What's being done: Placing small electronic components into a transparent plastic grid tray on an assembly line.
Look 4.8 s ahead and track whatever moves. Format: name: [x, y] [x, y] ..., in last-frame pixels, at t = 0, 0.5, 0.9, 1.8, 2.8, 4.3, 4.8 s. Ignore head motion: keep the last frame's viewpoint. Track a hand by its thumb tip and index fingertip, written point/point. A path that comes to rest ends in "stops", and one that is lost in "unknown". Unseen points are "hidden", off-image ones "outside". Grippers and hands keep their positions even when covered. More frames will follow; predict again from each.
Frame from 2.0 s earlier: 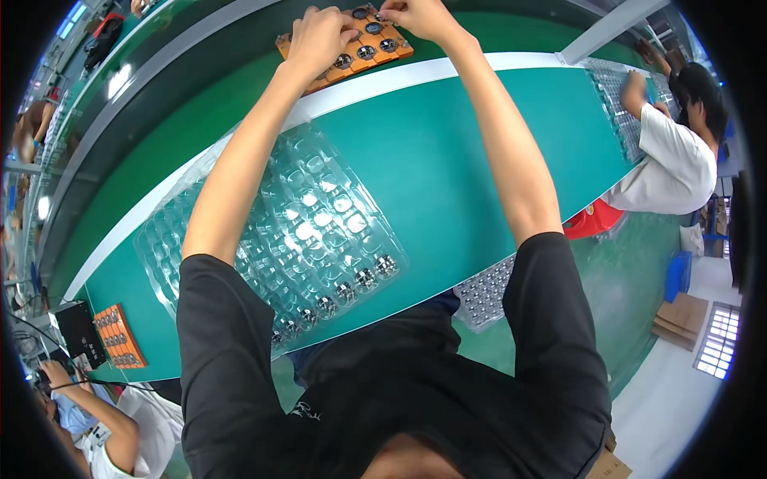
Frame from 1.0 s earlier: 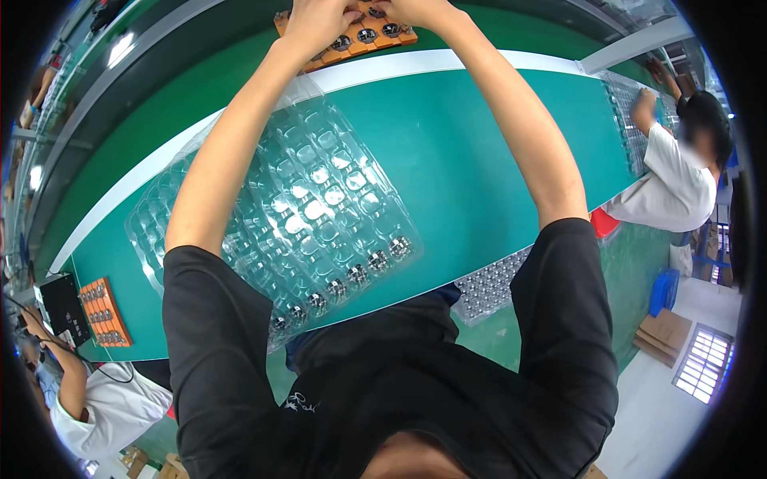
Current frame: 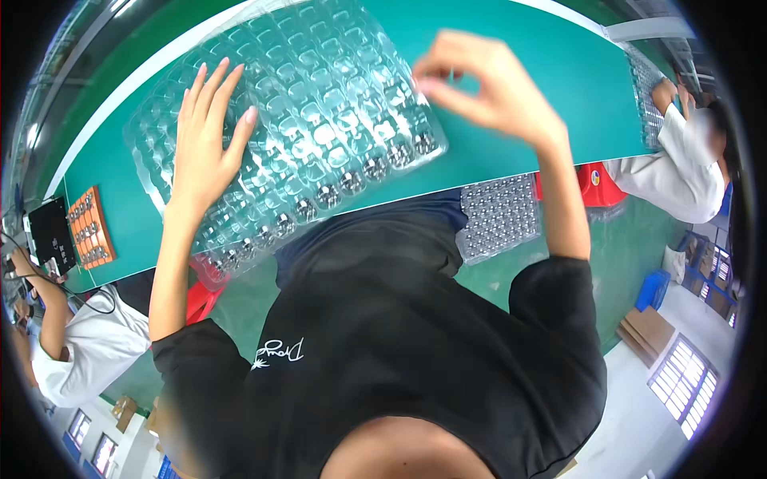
small round metal component: hidden hidden [403, 191] outside outside hidden hidden
small round metal component: [424, 144] [416, 172] [424, 183] outside outside hidden hidden
small round metal component: hidden hidden hidden hidden hidden [345, 200] outside
small round metal component: hidden hidden hidden hidden hidden [379, 187] outside
left hand: [249, 109]/[236, 65] [390, 195]/[392, 174] [404, 209]/[400, 198] outside outside [324, 207]/[319, 199] outside
right hand: [423, 87]/[424, 75] [430, 191]/[419, 169] [434, 194]/[426, 181] outside outside [391, 189]/[392, 181] outside

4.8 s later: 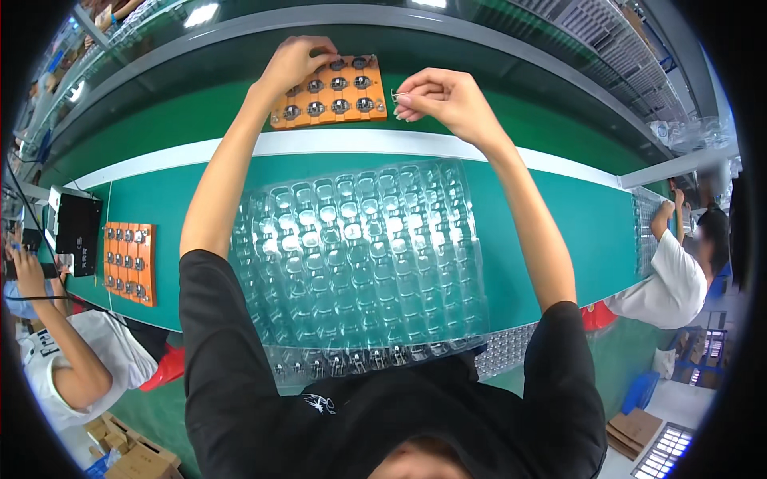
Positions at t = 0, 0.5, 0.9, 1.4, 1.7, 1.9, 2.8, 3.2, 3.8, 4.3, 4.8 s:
small round metal component: [337, 62] [329, 58] [315, 61] [308, 64] [296, 63] [269, 67] stops
small round metal component: [395, 96] [383, 89] [414, 120] [378, 128] [327, 73] [306, 59] [284, 66] [275, 67] [261, 70] [249, 72] [237, 74]
left hand: [332, 57]/[331, 50] [324, 57]/[325, 53] [308, 58]/[309, 54] [305, 62]/[306, 58] [295, 60]/[295, 54] [271, 43]/[276, 38] [193, 117]/[204, 122] [194, 116]/[204, 119] [189, 118]/[202, 120] stops
right hand: [402, 96]/[400, 94] [406, 85]/[395, 83] [443, 119]/[429, 124] [409, 127]/[402, 132] [345, 72]/[347, 73] [316, 51]/[320, 47] [299, 58]/[298, 58] [296, 56]/[291, 59] [280, 58]/[277, 61] [266, 60]/[263, 62] [249, 62]/[252, 62]

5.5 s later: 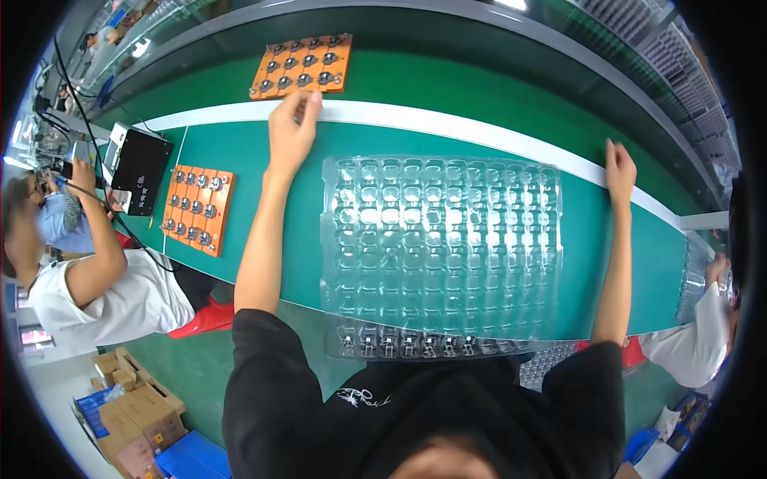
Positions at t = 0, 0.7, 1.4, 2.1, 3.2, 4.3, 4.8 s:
clear plastic grid tray, nearly empty: [441, 249] [441, 249] [462, 239] [466, 263] [475, 229] stops
clear plastic grid tray full of components: [545, 363] [545, 363] [545, 363] [545, 363] [545, 363] [532, 335] [531, 339]
left hand: [317, 95]/[313, 104] [325, 101]/[326, 127] [360, 106]/[366, 103] [390, 111]/[384, 103] [467, 383]/[463, 372] [547, 289]/[546, 279] [553, 293]/[544, 286]
right hand: [607, 141]/[607, 153] [578, 169]/[575, 179] [568, 176]/[571, 167] [595, 184]/[596, 181] [530, 385]/[524, 387] [533, 382]/[521, 384] [536, 391]/[526, 392]

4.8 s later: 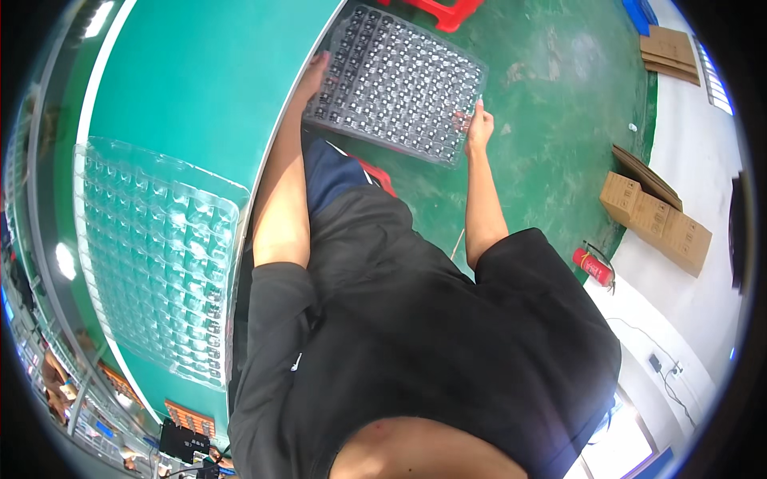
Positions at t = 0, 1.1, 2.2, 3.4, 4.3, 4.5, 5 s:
clear plastic grid tray, nearly empty: [158, 257] [158, 257] [147, 271] [151, 245] [161, 241] [166, 246] [166, 246]
clear plastic grid tray full of components: [395, 84] outside outside [151, 225] [165, 228] stops
left hand: [326, 51]/[320, 57] [159, 114]/[167, 128] [220, 266]/[154, 241] [125, 347]/[115, 337] [97, 325]/[108, 321] [92, 315]/[100, 310] [90, 316]/[98, 311]

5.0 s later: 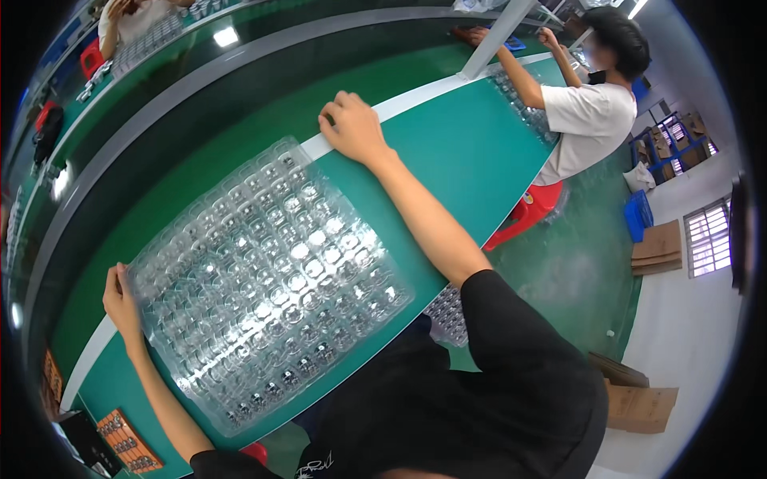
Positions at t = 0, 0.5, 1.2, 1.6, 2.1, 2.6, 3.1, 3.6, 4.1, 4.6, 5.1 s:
left hand: [119, 263]/[124, 268] [120, 264]/[122, 266] [121, 257]/[121, 257] [120, 256]/[119, 253] [120, 258]/[116, 254] [119, 257]/[117, 254] [118, 256]/[113, 253] [116, 256]/[110, 251] unknown
right hand: [324, 118]/[329, 117] [324, 115]/[326, 105] [329, 110]/[332, 104] [333, 105]/[335, 99] [325, 108]/[327, 104] [329, 107]/[329, 103] [328, 107]/[330, 101] [329, 104]/[329, 99] [327, 105]/[329, 100] [328, 106]/[329, 102] [334, 211]/[328, 199]

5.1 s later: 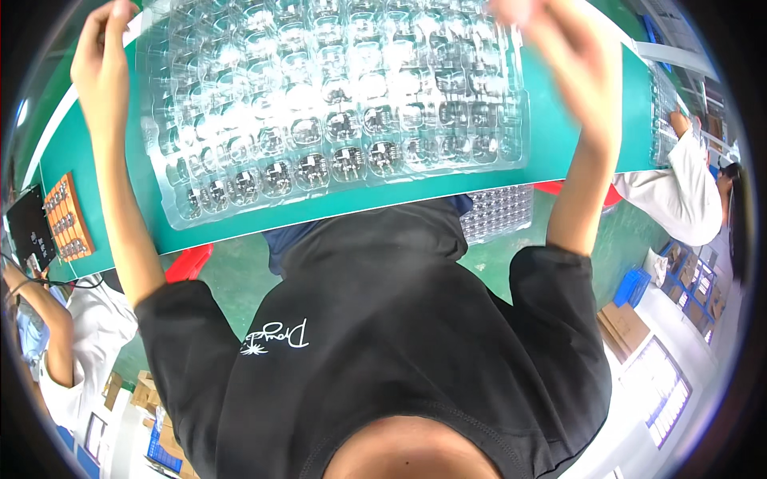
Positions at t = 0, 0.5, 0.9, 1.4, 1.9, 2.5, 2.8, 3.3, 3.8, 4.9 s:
small round metal component: [348, 164] [346, 161] [322, 126] outside [535, 30] [537, 25] [535, 29] hidden hidden hidden
small round metal component: [383, 158] [382, 158] [492, 48] outside outside outside [566, 0] stops
left hand: [135, 8]/[139, 5] [333, 197]/[344, 170] [317, 151]/[317, 133] outside [547, 35]/[544, 27] [544, 29]/[543, 20] [542, 33]/[543, 22] [527, 41]/[518, 29] [538, 34]/[530, 25] [540, 38]/[530, 26]
right hand: [506, 16]/[502, 4] [396, 188]/[390, 166] [569, 20]/[571, 17] outside outside outside [572, 7]/[573, 2] [565, 4]/[571, 2] [571, 2]/outside [564, 1]/[569, 1]

